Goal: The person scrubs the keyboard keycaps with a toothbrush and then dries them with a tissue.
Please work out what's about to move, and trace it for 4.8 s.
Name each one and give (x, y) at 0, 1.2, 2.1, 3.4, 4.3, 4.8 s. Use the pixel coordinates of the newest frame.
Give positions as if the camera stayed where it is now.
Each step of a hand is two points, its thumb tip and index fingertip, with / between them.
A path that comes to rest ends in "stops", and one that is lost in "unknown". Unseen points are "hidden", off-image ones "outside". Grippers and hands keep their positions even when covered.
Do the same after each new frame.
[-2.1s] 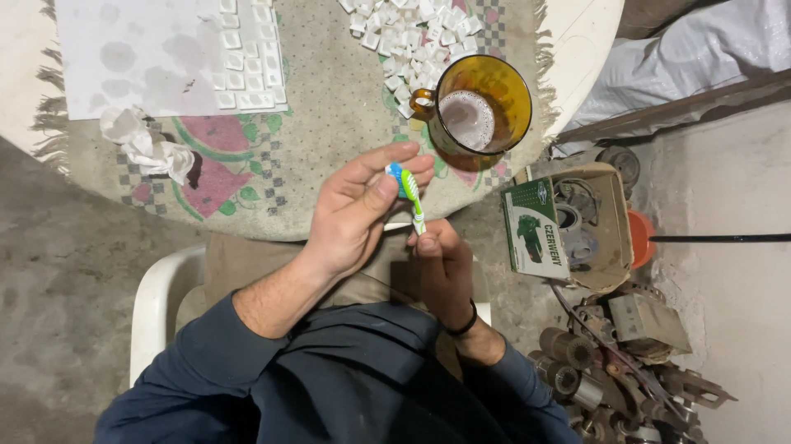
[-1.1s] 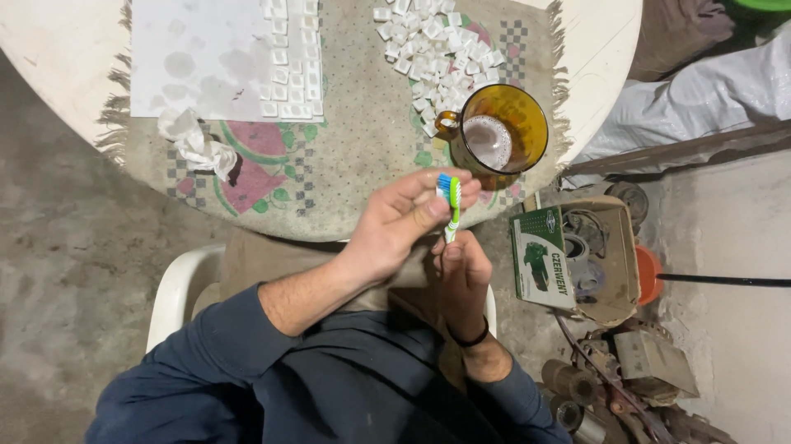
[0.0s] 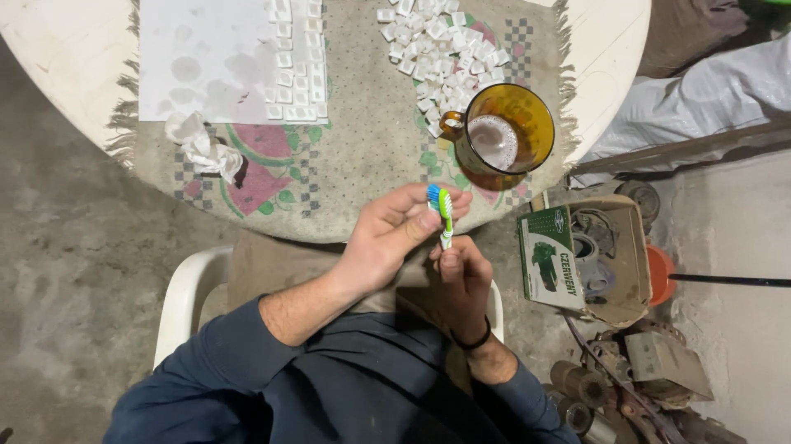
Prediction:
green and white toothbrush: (446, 241) (502, 253) (579, 141) (534, 228) (487, 234) (477, 237)
white keycap: hidden (396, 193) (356, 211) (461, 167) (441, 183) (441, 189)
left hand: (432, 211)/(451, 190) (386, 207)/(406, 172) (347, 216)/(358, 198) (439, 190)/(435, 167) (445, 193)/(448, 174) (441, 200)/(443, 180)
right hand: (450, 253)/(438, 258) (505, 267)/(490, 259) (589, 150)/(610, 143) (548, 238)/(530, 229) (492, 242)/(493, 229) (481, 248)/(483, 233)

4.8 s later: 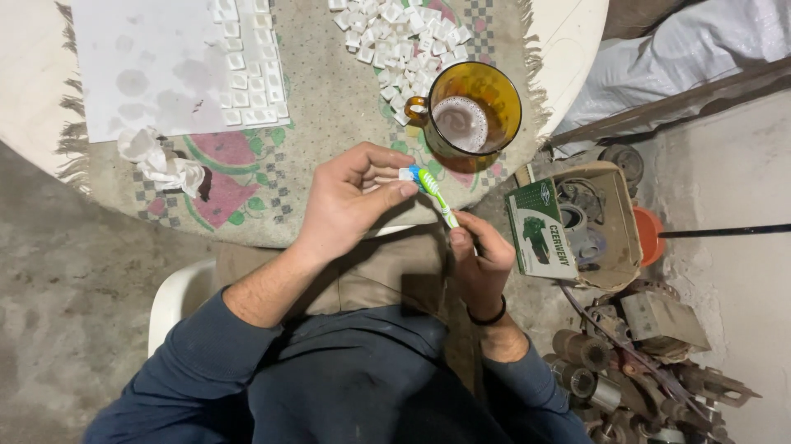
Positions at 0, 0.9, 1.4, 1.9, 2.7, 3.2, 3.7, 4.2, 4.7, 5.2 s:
white keycap: (407, 175) (401, 173) (398, 176) hidden hidden (401, 187) (393, 167) (403, 182) (390, 169) (377, 156)
left hand: (407, 186)/(407, 166) (400, 183)/(410, 146) (397, 187)/(410, 137) (396, 190)/(415, 135) (398, 192)/(418, 130) (396, 193)/(408, 134) (389, 180)/(397, 115) (399, 191)/(409, 129) (398, 189)/(404, 126) (376, 169)/(371, 95)
right hand: (456, 230)/(457, 215) (454, 226)/(460, 212) (454, 223)/(460, 209) (456, 222)/(461, 210) (452, 225)/(456, 212) (448, 222)/(451, 209) (445, 224)/(446, 211) (446, 221)/(448, 209) (442, 217)/(445, 205) (442, 224)/(446, 210)

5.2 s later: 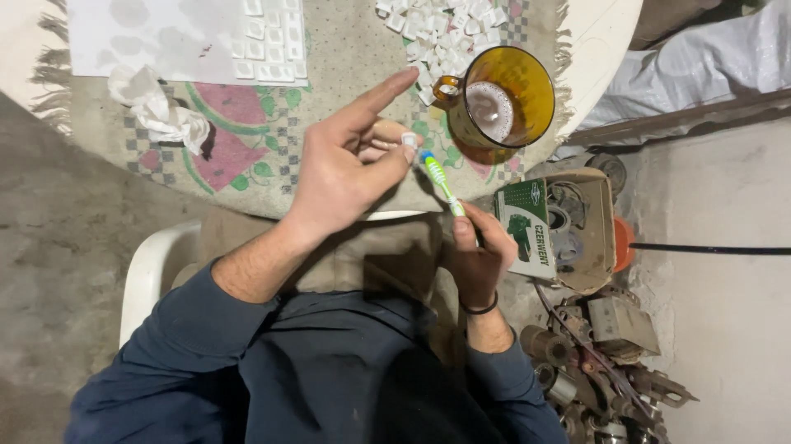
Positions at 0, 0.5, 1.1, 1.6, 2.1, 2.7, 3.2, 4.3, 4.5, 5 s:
green and white toothbrush: (456, 207) (452, 210) (573, 156) (484, 111) (565, 127) stops
white keycap: (409, 141) (414, 156) (386, 154) (285, 205) (119, 178) hidden hidden (380, 213) (384, 210) (390, 180)
crumpled white tissue: (161, 115) (161, 115) (161, 115) (161, 115) (212, 132) (394, 204) (406, 211) (390, 220) (384, 228) (395, 203)
left hand: (407, 155)/(413, 75) (409, 170)/(417, 97) (382, 166)/(382, 140) (282, 218)/(275, 194) (115, 194)/(103, 171) (372, 223)/(375, 204) (385, 230)/(397, 183) (368, 219)/(379, 206) (369, 212)/(374, 198) (363, 214)/(365, 170)
right hand: (459, 217)/(464, 204) (456, 220)/(458, 205) (582, 172)/(592, 168) (465, 174)/(460, 148) (223, 149)/(220, 122) (384, 232)/(405, 194) (415, 232)/(415, 204) (405, 223)/(405, 198) (395, 229)/(395, 211) (413, 206)/(414, 183)

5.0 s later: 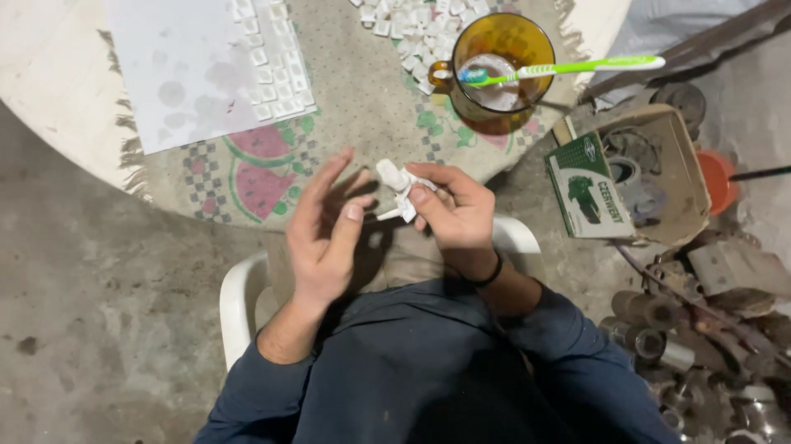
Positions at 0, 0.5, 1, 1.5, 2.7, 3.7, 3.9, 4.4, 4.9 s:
crumpled white tissue: (403, 192) (409, 191) (394, 205) (388, 199) (405, 201) (389, 231) (395, 219) (392, 211) (398, 206)
left hand: (356, 207)/(349, 167) (389, 197)/(390, 168) (391, 202)/(384, 184) (390, 202)/(383, 181) (384, 195)/(389, 184) (381, 213)/(376, 197) (371, 212)/(371, 200) (381, 213)/(382, 204) (384, 206)/(381, 191)
right hand: (415, 191)/(412, 169) (428, 183)/(411, 164) (410, 204)/(407, 184) (401, 220)/(397, 178) (412, 206)/(414, 184) (394, 246)/(395, 233) (404, 226)/(409, 214) (394, 228)/(391, 213) (403, 197)/(401, 185)

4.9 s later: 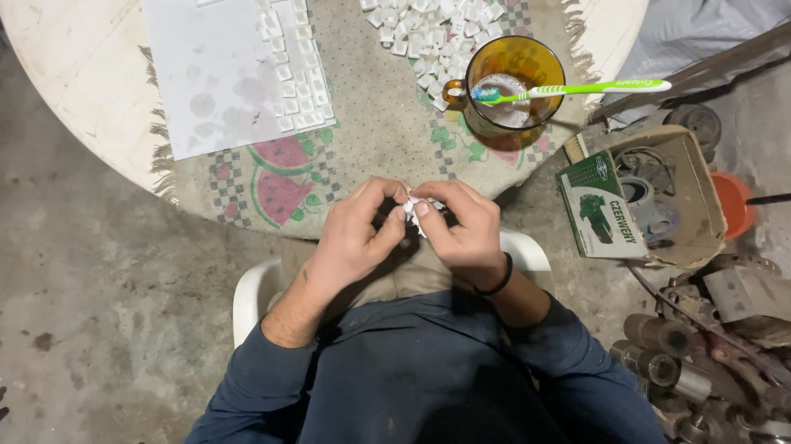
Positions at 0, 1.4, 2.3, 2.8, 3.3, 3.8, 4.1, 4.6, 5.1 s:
crumpled white tissue: (417, 211) (405, 208) (426, 189) (424, 194) (423, 198) (423, 200) (426, 201) (337, 190) (212, 156)
left hand: (403, 210)/(400, 196) (386, 205)/(387, 193) outside outside (274, 3)/outside (263, 2)/outside (325, 91)/(336, 76) (288, 162)/(299, 152) (182, 138)/(187, 101)
right hand: (421, 202)/(420, 190) (404, 215)/(412, 197) (433, 177)/(439, 154) (435, 181)/(439, 158) (433, 184)/(439, 163) (432, 187)/(439, 165) (439, 192)/(444, 171) (378, 184)/(383, 165) (458, 183)/(463, 171)

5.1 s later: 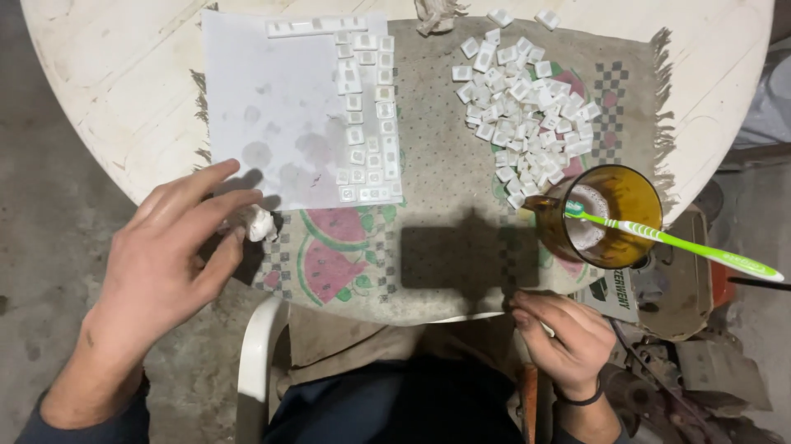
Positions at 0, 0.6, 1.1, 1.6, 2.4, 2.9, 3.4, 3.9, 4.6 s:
green and white toothbrush: (661, 237) (661, 237) (661, 237) (680, 248) (637, 204) (636, 233) (654, 285) (548, 261) (529, 264)
crumpled white tissue: (251, 223) (259, 213) (266, 205) stops
white keycap: hidden hidden (497, 160) hidden hidden hidden (497, 270) (548, 252) (529, 245)
left hand: (238, 235)/(249, 194) (484, 155)/(480, 131) (477, 161)/(487, 141) (489, 190)/(490, 174) (438, 269)/(438, 262) (436, 274)/(441, 266) (486, 273)/(489, 263) (543, 258)/(545, 245) (535, 260)/(534, 231)
right hand: (518, 305)/(526, 295) (488, 359)/(482, 349) (509, 343)/(508, 332) (731, 274)/(762, 236) (723, 234)/(701, 215) (729, 277)/(700, 246) (709, 341)/(710, 312) (584, 322)/(593, 300) (565, 316)/(577, 311)

